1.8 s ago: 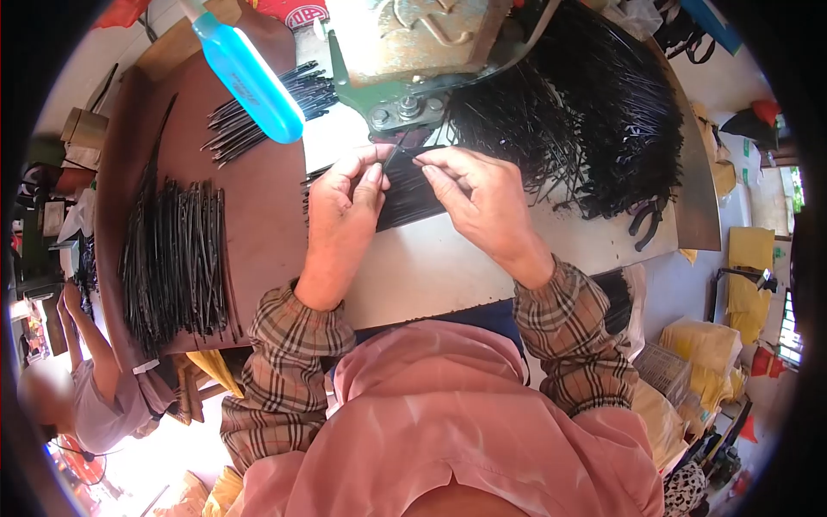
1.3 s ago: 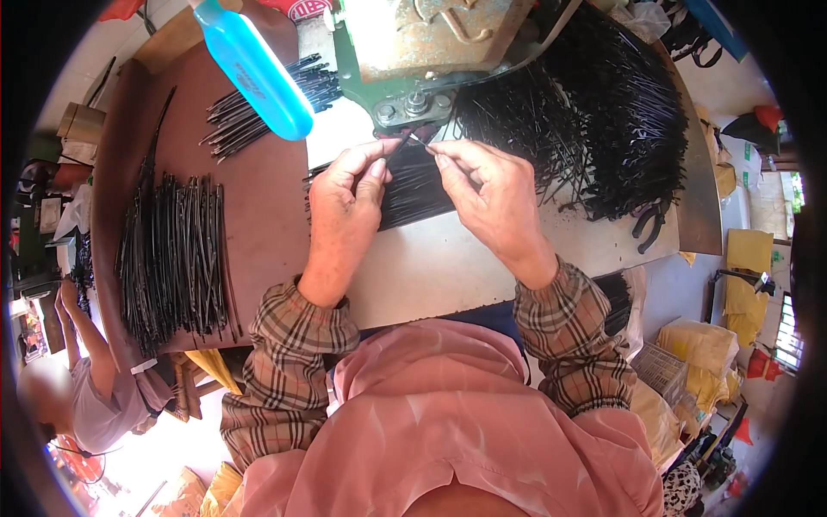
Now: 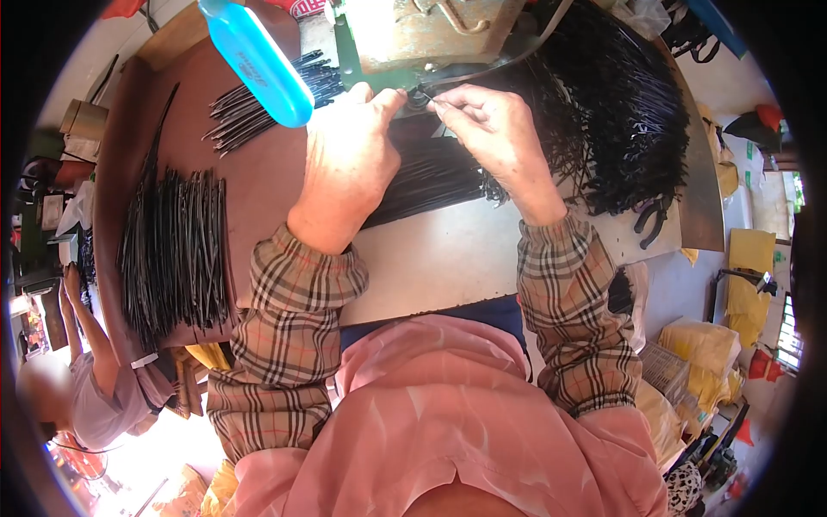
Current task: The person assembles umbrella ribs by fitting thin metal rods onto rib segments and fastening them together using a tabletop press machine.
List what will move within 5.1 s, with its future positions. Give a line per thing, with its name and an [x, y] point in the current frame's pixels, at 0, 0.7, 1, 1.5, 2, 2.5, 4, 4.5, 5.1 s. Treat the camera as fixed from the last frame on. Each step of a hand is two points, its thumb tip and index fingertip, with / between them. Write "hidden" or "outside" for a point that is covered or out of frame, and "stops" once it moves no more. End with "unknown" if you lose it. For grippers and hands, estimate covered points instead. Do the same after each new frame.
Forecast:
black channel rib segment: [402, 102] [418, 145] [444, 149] [432, 159] [439, 168] [446, 173] [457, 143] [457, 128] [464, 130]
black rib with metal tip: hidden hidden hidden hidden hidden [255, 107] [395, 127] [404, 102] [410, 102]
left hand: [379, 126]/[399, 97] [375, 115]/[380, 113] [416, 153]/[411, 145] [327, 120]/[321, 109] [315, 122]/[317, 113] [319, 96]/[326, 85] [400, 137]/[402, 111] [387, 122]/[404, 95] [390, 131]/[407, 95]
right hand: [439, 108]/[438, 107] [449, 159]/[451, 100] [444, 146]/[438, 126] [438, 152]/[434, 150] [421, 176]/[418, 168] [425, 158]/[411, 154] [438, 125]/[421, 124] [434, 108]/[424, 108] [439, 105]/[430, 117]

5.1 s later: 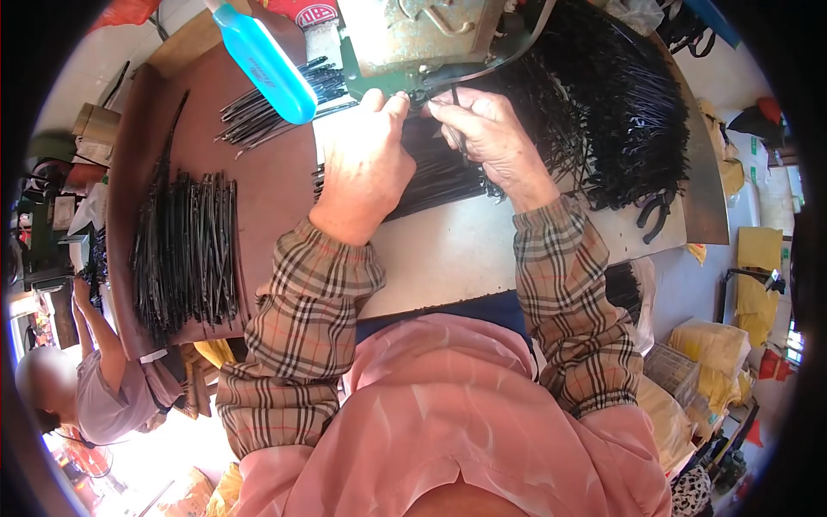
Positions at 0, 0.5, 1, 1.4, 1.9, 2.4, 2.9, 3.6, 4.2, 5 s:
black channel rib segment: [460, 128] [452, 110] [456, 108] [458, 108] [458, 111] [466, 89] [469, 92] [472, 188] [404, 197] [385, 200]
black rib with metal tip: [408, 103] [378, 125] [393, 123] [396, 123] [394, 123] [401, 92] [404, 92] [374, 169] [396, 156] [394, 150]
left hand: [390, 132]/[405, 97] [354, 143]/[360, 136] [381, 129]/[385, 127] [384, 127]/[388, 125] [383, 125]/[387, 123] [398, 91]/[399, 86] [388, 92]/[388, 93] [379, 168]/[375, 160] [390, 154]/[404, 144] [407, 144]/[399, 113]
right hand: [435, 105]/[428, 117] [448, 98]/[442, 106] [452, 94]/[448, 103] [454, 93]/[452, 99] [455, 97]/[453, 102] [466, 79]/[463, 81] [465, 78]/[463, 84] [500, 199]/[500, 184] [589, 191]/[582, 176] [428, 130]/[416, 134]

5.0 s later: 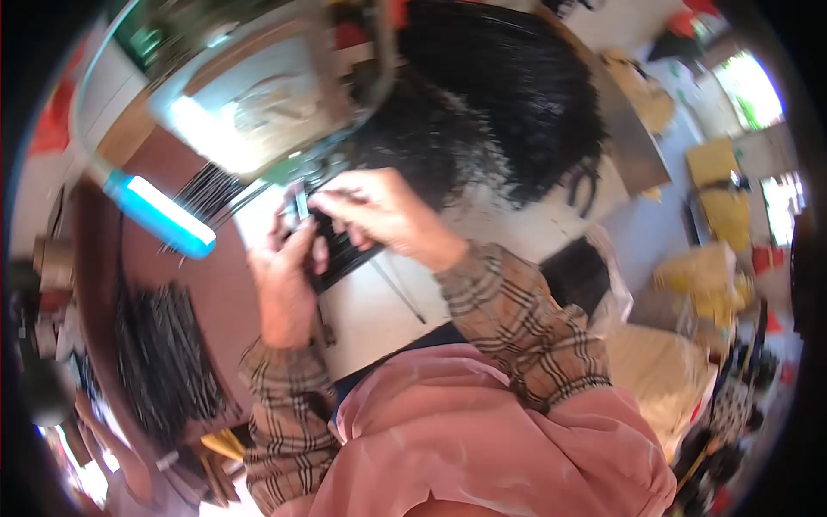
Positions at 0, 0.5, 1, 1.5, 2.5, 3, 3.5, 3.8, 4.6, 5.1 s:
black channel rib segment: [310, 274] [307, 261] [311, 259] [316, 247] [302, 251] [295, 240] [301, 233] [306, 243] [293, 287] hidden
black rib with metal tip: [304, 226] [306, 229] [310, 227] [310, 212] [312, 244] [305, 235] [312, 230] [318, 236] hidden hidden
thin black wire rod: [385, 275] [359, 266] [356, 271] [360, 264] [338, 270] [325, 266] [334, 263] [347, 262] hidden hidden
left hand: [311, 219]/[299, 189] [309, 222]/[303, 190] [316, 216]/[308, 185] [315, 198]/[308, 168] [316, 265]/[319, 254] [310, 253]/[314, 243] [316, 246]/[319, 235] [316, 245]/[325, 233] [293, 272]/[301, 257] [296, 309]/[288, 297]
right hand: [323, 201]/[317, 207] [316, 193]/[315, 198] [313, 190]/[314, 201] [312, 173]/[311, 185] [308, 186]/[310, 197] [297, 183]/[299, 190] [304, 177]/[309, 177] [306, 175]/[312, 181] [322, 211]/[327, 211] [458, 199]/[464, 196]

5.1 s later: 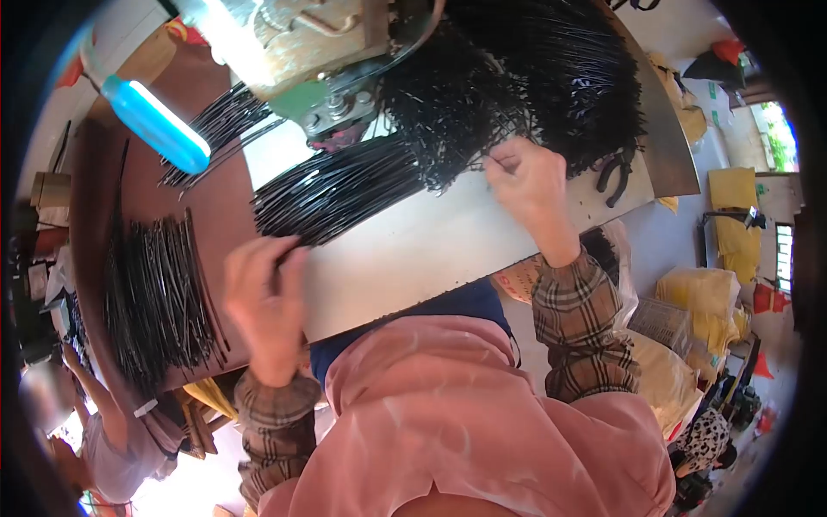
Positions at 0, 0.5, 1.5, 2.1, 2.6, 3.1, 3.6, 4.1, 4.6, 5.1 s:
black channel rib segment: hidden [356, 228] [370, 218] [321, 171] [319, 161] [320, 155] [315, 120] stops
short black link rod: hidden [518, 171] [428, 191] [346, 155] [345, 143] [346, 137] [343, 105] [345, 105] [344, 107] [337, 117]
left hand: [297, 255]/[290, 240] [354, 244]/[352, 230] [363, 221]/[362, 216] [315, 178]/[328, 152] [309, 173]/[323, 146] [307, 167]/[322, 138] [300, 130]/[315, 103] [292, 137]/[312, 106] [298, 144]/[312, 112] [315, 135]/[319, 123]
right hand: [490, 162]/[495, 160] [519, 180]/[519, 169] [432, 196]/[423, 192] [368, 163]/[363, 156] [368, 150]/[363, 144] [366, 148]/[361, 139] [356, 114]/[351, 106] [355, 111]/[351, 105] [355, 113]/[354, 111] [348, 121]/[346, 118]

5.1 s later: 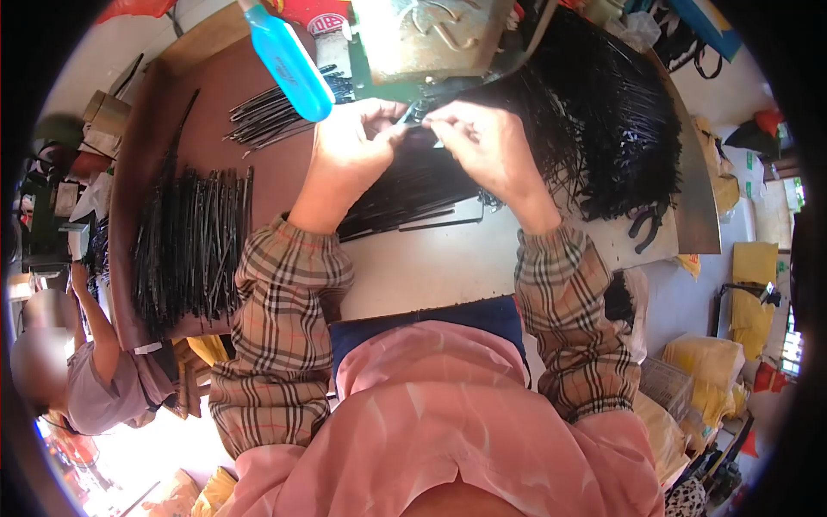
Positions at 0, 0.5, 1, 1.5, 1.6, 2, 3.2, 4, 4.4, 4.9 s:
black channel rib segment: [407, 116] [448, 143] [444, 163] [447, 152] [447, 153] [448, 156] [456, 139] [459, 124] stops
black rib with metal tip: hidden hidden [278, 130] [385, 131] [392, 133] [401, 136] [415, 114] [397, 134] stops
left hand: [404, 129]/[409, 120] [423, 149]/[429, 153] [331, 129]/[330, 120] [379, 128]/[391, 112] [386, 136]/[399, 124] [399, 139]/[403, 122] [394, 131]/[409, 109] [384, 137]/[385, 139] [388, 132]/[385, 140] [392, 125]/[392, 129]
right hand: [435, 125]/[433, 122] [449, 150]/[444, 139] [440, 143]/[433, 145] [432, 137]/[420, 138] [432, 140]/[420, 142] [434, 141]/[421, 143] [438, 118]/[432, 134] [453, 114]/[447, 118] [457, 117]/[454, 122] [453, 111]/[451, 118]

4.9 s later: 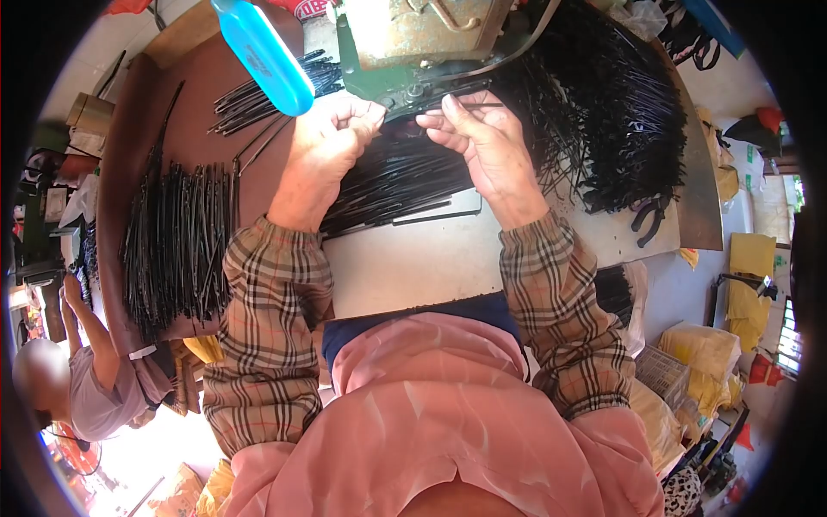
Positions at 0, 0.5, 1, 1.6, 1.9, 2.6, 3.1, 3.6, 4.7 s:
black channel rib segment: [464, 109] [468, 91] [469, 89] [475, 135] [378, 224] [392, 210] [382, 183] [387, 183] [393, 177]
black rib with metal tip: [392, 116] [394, 91] [395, 88] [369, 136] [346, 186] [408, 174] [394, 151] [398, 151] [405, 154]
thin black wire rod: hidden hidden hidden hidden hidden [538, 195] [446, 215] [436, 212] [442, 206]
left hand: [383, 112]/[384, 117] [388, 90]/[392, 88] [381, 89]/[384, 86] [371, 140]/[373, 129] [339, 170]/[357, 166] [416, 170]/[413, 141] [403, 138]/[401, 112] [409, 135]/[409, 109] [413, 137]/[410, 119]
right hand: [450, 97]/[448, 104] [458, 79]/[455, 81] [455, 79]/[453, 81] [482, 127]/[480, 134] [518, 238]/[519, 229] [564, 213]/[549, 186] [420, 123]/[415, 133] [419, 121]/[414, 122] [429, 98]/[425, 115]

